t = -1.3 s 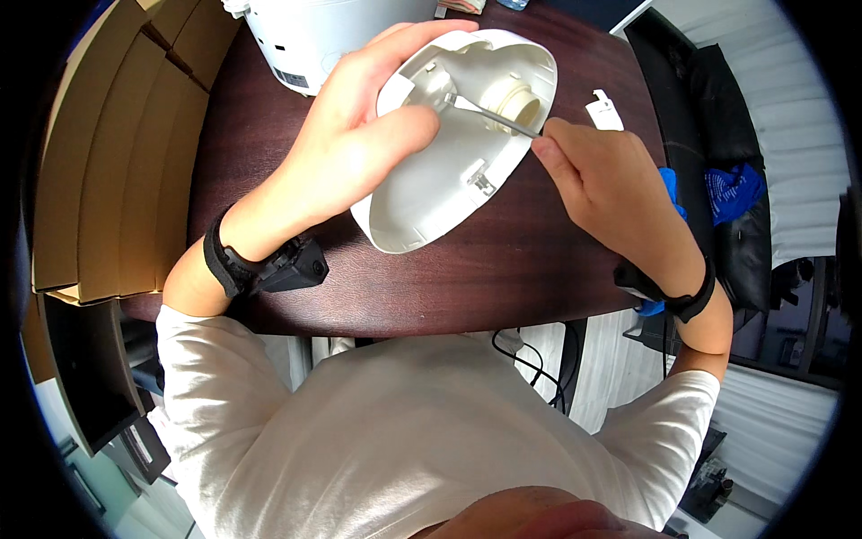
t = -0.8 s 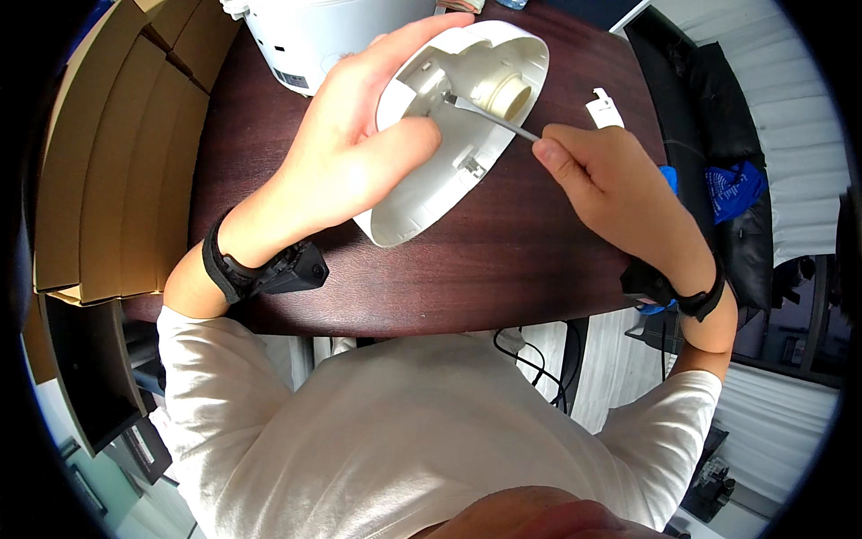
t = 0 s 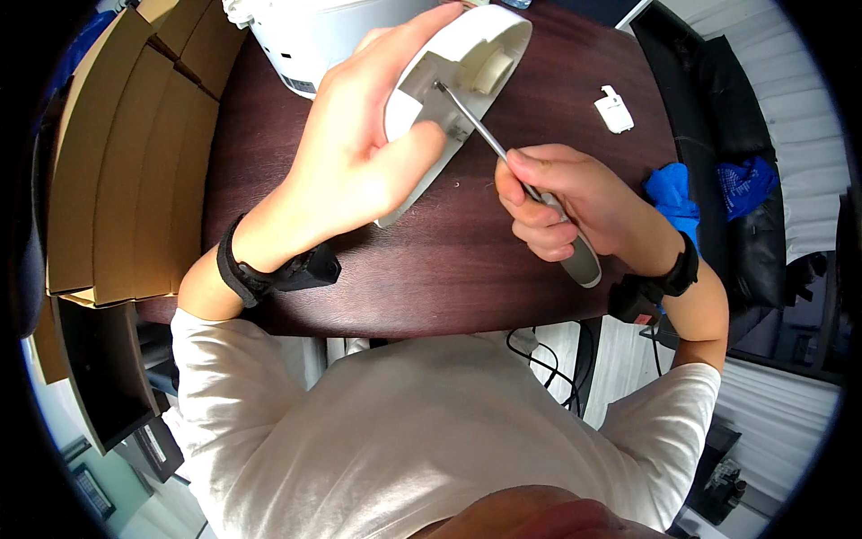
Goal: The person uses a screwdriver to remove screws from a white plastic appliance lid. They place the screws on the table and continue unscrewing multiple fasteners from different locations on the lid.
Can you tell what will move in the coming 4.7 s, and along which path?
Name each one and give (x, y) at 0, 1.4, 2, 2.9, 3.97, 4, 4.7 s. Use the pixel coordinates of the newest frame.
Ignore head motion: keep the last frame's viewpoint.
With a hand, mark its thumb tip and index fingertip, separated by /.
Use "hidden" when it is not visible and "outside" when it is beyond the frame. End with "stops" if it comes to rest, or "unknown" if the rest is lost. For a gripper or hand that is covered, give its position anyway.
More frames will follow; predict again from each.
gray-handled flathead screwdriver: (523, 179) (512, 131) (500, 125) (495, 116) (485, 105) stops
left hand: (405, 131)/(461, 16) (396, 113)/(449, 10) (403, 118)/(444, 13) stops
right hand: (510, 153)/(526, 204) (508, 134)/(525, 160) (500, 130)/(524, 150) (486, 125)/(518, 137) (481, 121)/(522, 129) (478, 121)/(518, 132) (480, 125)/(524, 139)

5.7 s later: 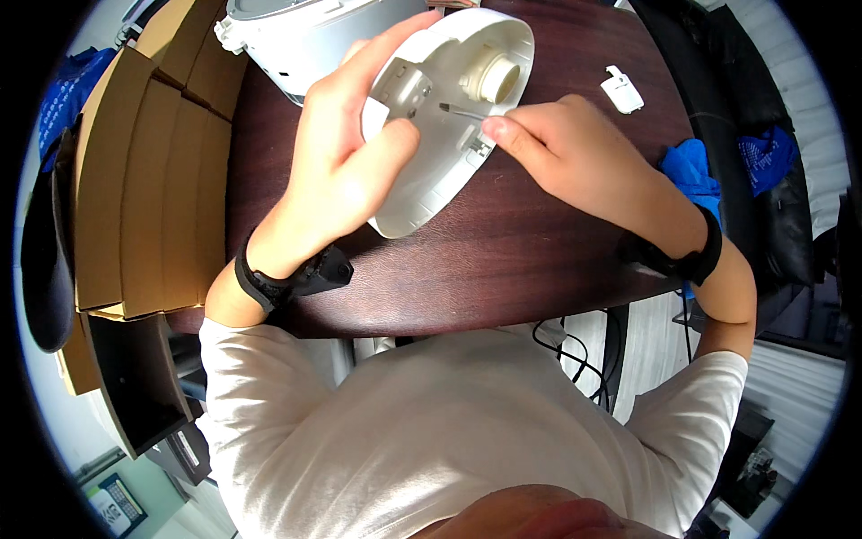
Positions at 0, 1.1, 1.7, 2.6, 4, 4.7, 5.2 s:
gray-handled flathead screwdriver: (494, 121) (485, 105) (516, 155) (555, 106) (482, 104) (479, 105) (472, 107)
right hand: (483, 127)/(527, 158) (476, 119)/(526, 135) (456, 121)/(502, 181) (478, 108)/(523, 92) (461, 100)/(514, 146) (460, 104)/(525, 149) (454, 108)/(491, 135)

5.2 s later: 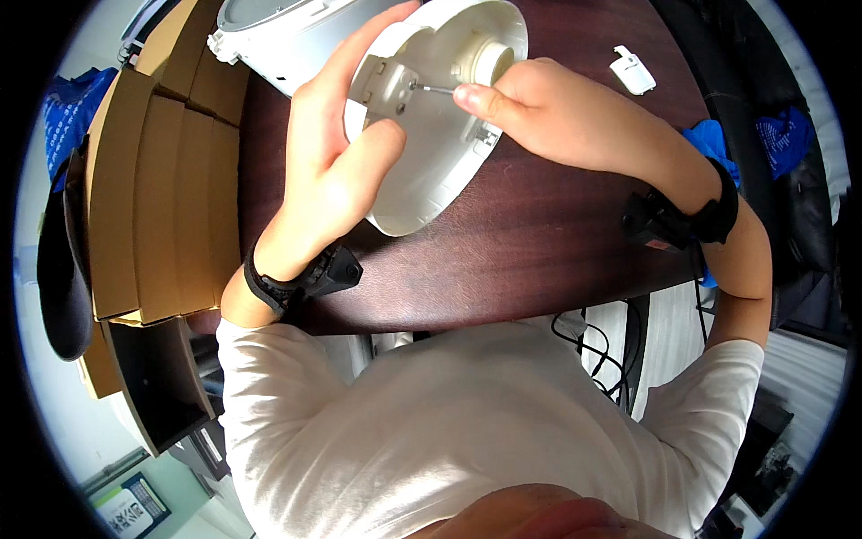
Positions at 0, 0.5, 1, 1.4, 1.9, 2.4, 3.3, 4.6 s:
white plastic appliance lid: (434, 115) (439, 115) (438, 116) (438, 118) (437, 109) (463, 141) stops
gray-handled flathead screwdriver: (471, 96) (516, 127) (519, 138) (520, 152) (633, 146) (653, 138) (578, 168) (553, 177)
left hand: (382, 135)/(408, 14) (386, 141)/(414, 15) (380, 137)/(413, 15) (386, 138)/(419, 19) (369, 97)/(396, 7) (384, 86)/(413, 56) (376, 81)/(400, 51) (382, 79)/(404, 48)
right hand: (451, 97)/(495, 124) (445, 97)/(526, 141) (450, 101)/(528, 138) (443, 103)/(530, 140) (594, 94)/(635, 157) (630, 125)/(632, 123) (555, 176)/(567, 176) (531, 179)/(538, 171)

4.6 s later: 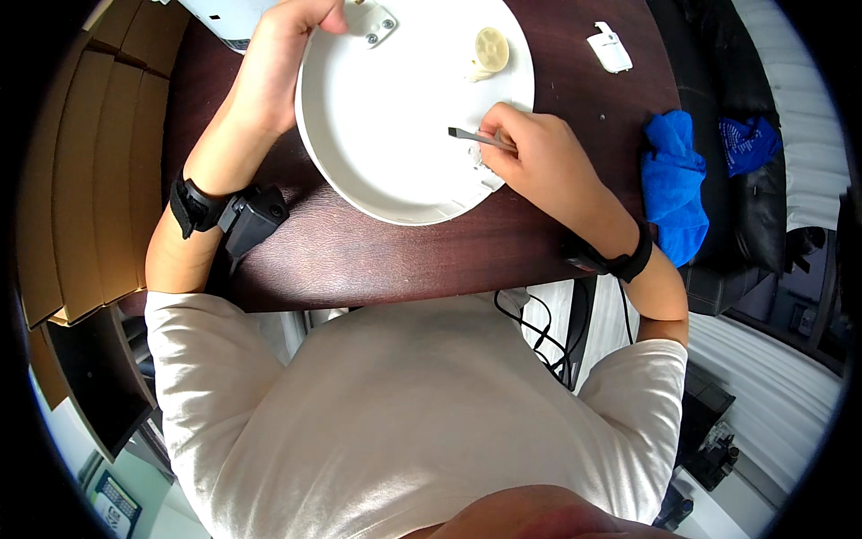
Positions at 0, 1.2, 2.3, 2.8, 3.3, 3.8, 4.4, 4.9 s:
white plastic appliance lid: (412, 101) (420, 102) (417, 94) (400, 93) (418, 74) (438, 26) (406, 28) (402, 29)
gray-handled flathead screwdriver: (509, 147) (526, 139) (518, 144) (571, 85) (561, 73) (566, 85) (466, 111) (442, 113)
left hand: (320, 21)/outside outside (346, 17)/(397, 32) outside/(370, 14) outside (349, 22)/outside outside outside
right hand: (482, 146)/(492, 137) (489, 137)/(505, 148) (478, 142)/(487, 154) (526, 82)/(546, 71) (526, 45)/(545, 74) (527, 46)/(535, 75) (453, 118)/(481, 126) (435, 117)/(466, 135)

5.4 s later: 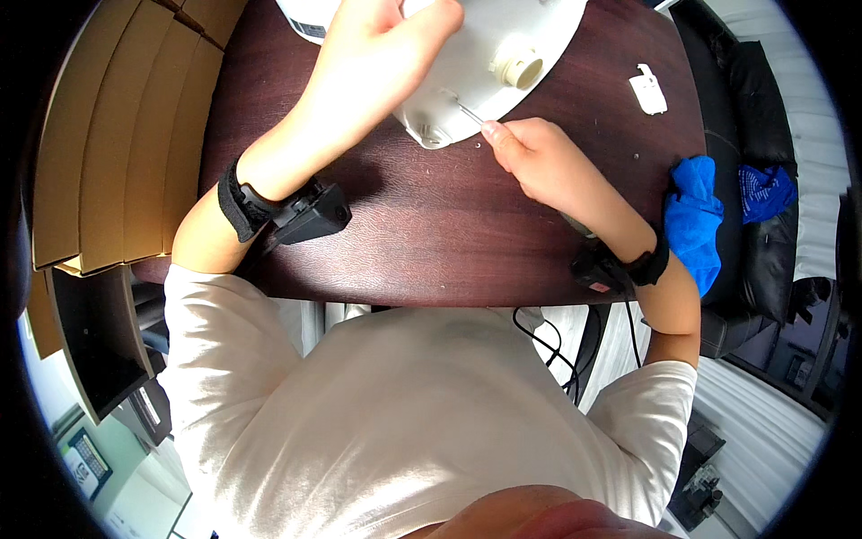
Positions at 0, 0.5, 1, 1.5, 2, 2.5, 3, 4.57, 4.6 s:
white plastic appliance lid: (481, 51) (468, 50) (467, 48) (463, 48) (470, 46) (469, 49) stops
gray-handled flathead screwdriver: (519, 162) (520, 184) (497, 124) (491, 124) (528, 171) (495, 123) (494, 117) (540, 136) (540, 136)
left hand: (449, 11)/outside outside outside outside outside outside (416, 11)/outside stops
right hand: (483, 124)/(503, 162) (490, 138)/(508, 189) (490, 121)/(513, 149) (479, 112)/(511, 147) (488, 124)/(515, 172) (487, 123)/(517, 150) (486, 116)/(516, 140) stops

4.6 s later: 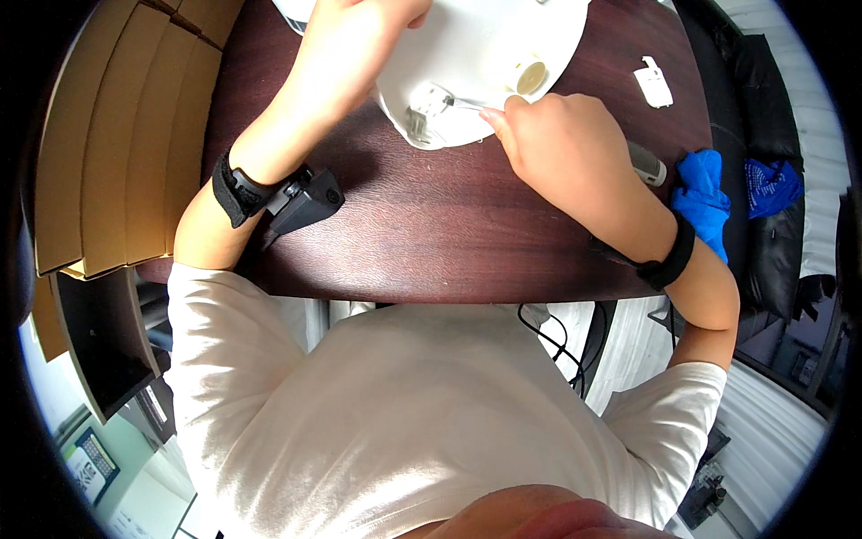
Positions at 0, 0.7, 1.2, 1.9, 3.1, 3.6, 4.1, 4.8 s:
white plastic appliance lid: (475, 49) (508, 54) (529, 50) (524, 57) (512, 54) (519, 56) (509, 54) (511, 58)
gray-handled flathead screwdriver: (545, 131) (543, 146) (537, 143) (527, 168) (501, 117) (534, 180) (547, 150) (550, 149)
left hand: (421, 6)/outside (441, 11)/outside (472, 11)/outside (484, 16)/outside (474, 2)/outside (482, 9)/outside (467, 3)/outside (467, 3)/outside
right hand: (491, 115)/(528, 136) (489, 122)/(518, 143) (491, 117)/(518, 145) (477, 113)/(520, 164) (488, 117)/(531, 145) (489, 125)/(520, 182) (492, 129)/(525, 154) (494, 128)/(528, 153)

